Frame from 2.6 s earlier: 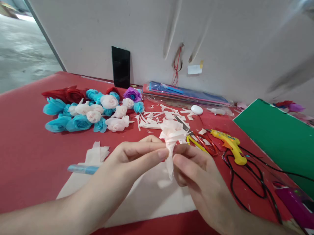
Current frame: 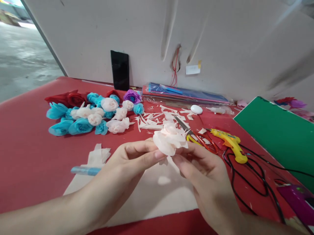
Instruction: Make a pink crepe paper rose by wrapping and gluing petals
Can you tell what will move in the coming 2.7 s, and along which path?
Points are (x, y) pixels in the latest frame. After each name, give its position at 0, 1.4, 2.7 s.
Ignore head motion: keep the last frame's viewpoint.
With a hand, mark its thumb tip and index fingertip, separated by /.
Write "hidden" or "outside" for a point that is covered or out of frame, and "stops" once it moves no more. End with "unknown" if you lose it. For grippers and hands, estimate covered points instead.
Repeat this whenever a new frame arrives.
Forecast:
pale pink crepe paper rose: (170, 140) (167, 137) (164, 135)
left hand: (170, 147)/(165, 161) (172, 150)/(166, 163) (158, 154)/(162, 165)
right hand: (169, 154)/(169, 157) (158, 168)/(162, 168) (187, 155)/(184, 158)

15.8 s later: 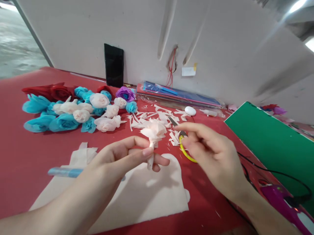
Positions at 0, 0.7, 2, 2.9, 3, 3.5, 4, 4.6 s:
pale pink crepe paper rose: (154, 133) (155, 135) (155, 136) (165, 148) stops
left hand: (150, 126)/(157, 142) (157, 142)/(158, 156) (155, 156)/(152, 166) (166, 167)/(160, 174) (167, 167)/(161, 175) (164, 165)/(160, 176) (163, 167)/(163, 176) (161, 164)/(159, 178)
right hand: (180, 139)/(175, 135) (188, 128)/(185, 137) (194, 121)/(209, 136) (159, 165)/(169, 167) (158, 167)/(168, 168) (159, 164)/(166, 168) (161, 162)/(161, 170) (159, 161)/(165, 164)

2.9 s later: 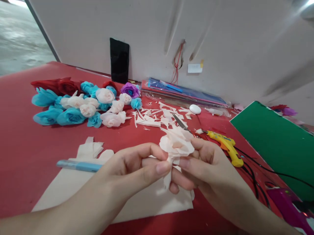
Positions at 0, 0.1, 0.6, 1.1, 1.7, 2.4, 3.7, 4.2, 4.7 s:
pale pink crepe paper rose: (176, 145) (176, 145) (177, 146) (177, 146) (175, 145) (176, 146) (184, 148) (199, 141) (204, 139)
left hand: (177, 164)/(170, 171) (179, 164)/(172, 172) (175, 162)/(171, 173) (174, 164)/(173, 174) (171, 161)/(170, 176) (175, 162)/(171, 175) (168, 153)/(167, 157) unknown
right hand: (171, 162)/(180, 165) (171, 164)/(180, 166) (171, 161)/(178, 165) (172, 159)/(173, 167) (170, 158)/(176, 162) (167, 159)/(171, 163) (171, 166)/(177, 157) (190, 150)/(196, 138) (184, 161)/(189, 145)

